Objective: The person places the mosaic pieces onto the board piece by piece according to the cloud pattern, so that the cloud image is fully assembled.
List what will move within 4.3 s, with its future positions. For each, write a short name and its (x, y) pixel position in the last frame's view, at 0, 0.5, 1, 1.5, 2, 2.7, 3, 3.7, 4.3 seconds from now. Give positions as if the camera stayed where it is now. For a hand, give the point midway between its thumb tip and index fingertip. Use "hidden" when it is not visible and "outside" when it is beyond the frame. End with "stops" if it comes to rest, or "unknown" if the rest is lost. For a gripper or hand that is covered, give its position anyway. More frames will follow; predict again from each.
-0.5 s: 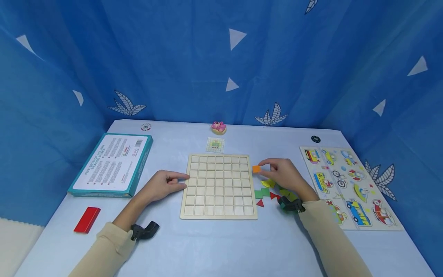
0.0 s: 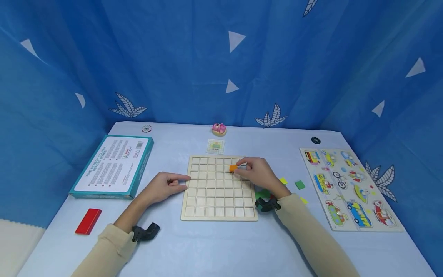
orange square mosaic tile: (233, 168) (220, 167) stops
right hand: (235, 169) (221, 168) (221, 169) (221, 168) (241, 170) (289, 179) (286, 183) (287, 182) (286, 173)

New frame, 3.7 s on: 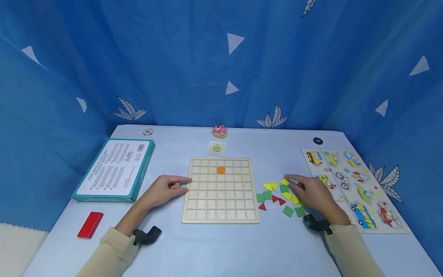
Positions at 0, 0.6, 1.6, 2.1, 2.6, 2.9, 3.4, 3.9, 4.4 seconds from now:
yellow quarter-circle mosaic tile: (284, 182) (284, 175) (283, 173) (282, 172) (280, 171) (266, 168) (234, 169) (230, 170) (228, 170)
right hand: (288, 184) (287, 174) (286, 180) (282, 175) (281, 174) (266, 170) (233, 172) (228, 171) (228, 170)

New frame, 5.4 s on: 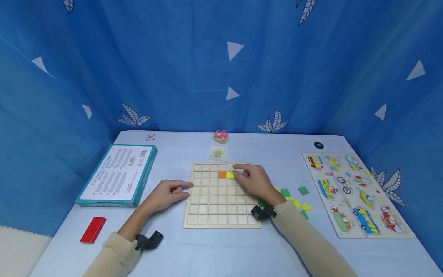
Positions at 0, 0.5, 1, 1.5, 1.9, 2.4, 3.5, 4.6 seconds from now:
yellow quarter-circle mosaic tile: (278, 189) (278, 189) (278, 189) (276, 188) (275, 182) (275, 181) (263, 182) (239, 182)
right hand: (233, 171) (262, 176) (279, 192) (278, 192) (276, 186) (275, 184) (264, 187) (241, 185)

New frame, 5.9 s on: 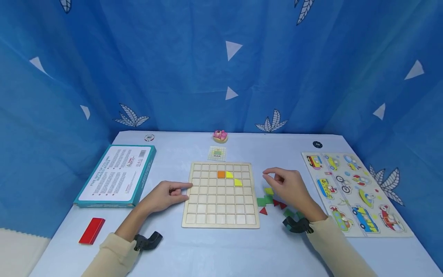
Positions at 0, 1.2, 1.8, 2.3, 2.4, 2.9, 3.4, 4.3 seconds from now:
yellow quarter-circle mosaic tile: (269, 192) (270, 186) (268, 187) (263, 187) (259, 188) (239, 190) stops
right hand: (264, 177) (272, 189) (266, 191) (260, 190) (256, 191) (236, 195) (236, 192) (285, 189)

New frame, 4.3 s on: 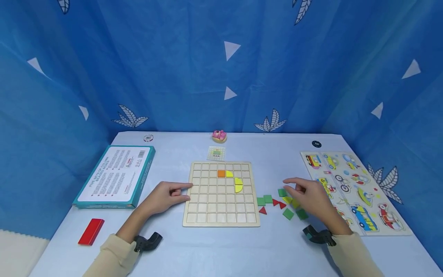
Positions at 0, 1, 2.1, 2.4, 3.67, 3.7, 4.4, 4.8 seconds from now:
yellow quarter-circle mosaic tile: (288, 199) (287, 198) (228, 176) (214, 173) stops
right hand: (284, 188) (290, 203) (229, 178) (215, 174) (247, 164) (250, 166) (313, 196) (307, 206)

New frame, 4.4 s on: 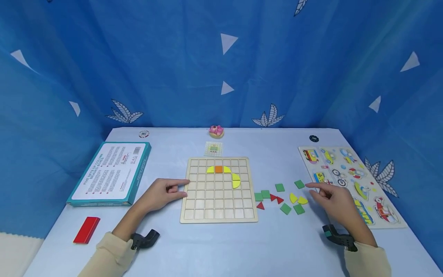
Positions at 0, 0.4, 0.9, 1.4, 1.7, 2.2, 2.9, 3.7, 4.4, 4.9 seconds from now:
yellow quarter-circle mosaic tile: (302, 201) (301, 200) (300, 198) (300, 195) (298, 195) (297, 191) (214, 181) (201, 178) stops
right hand: (310, 191) (305, 201) (302, 202) (304, 200) (302, 200) (298, 196) (214, 186) (202, 184) (199, 178) (218, 173)

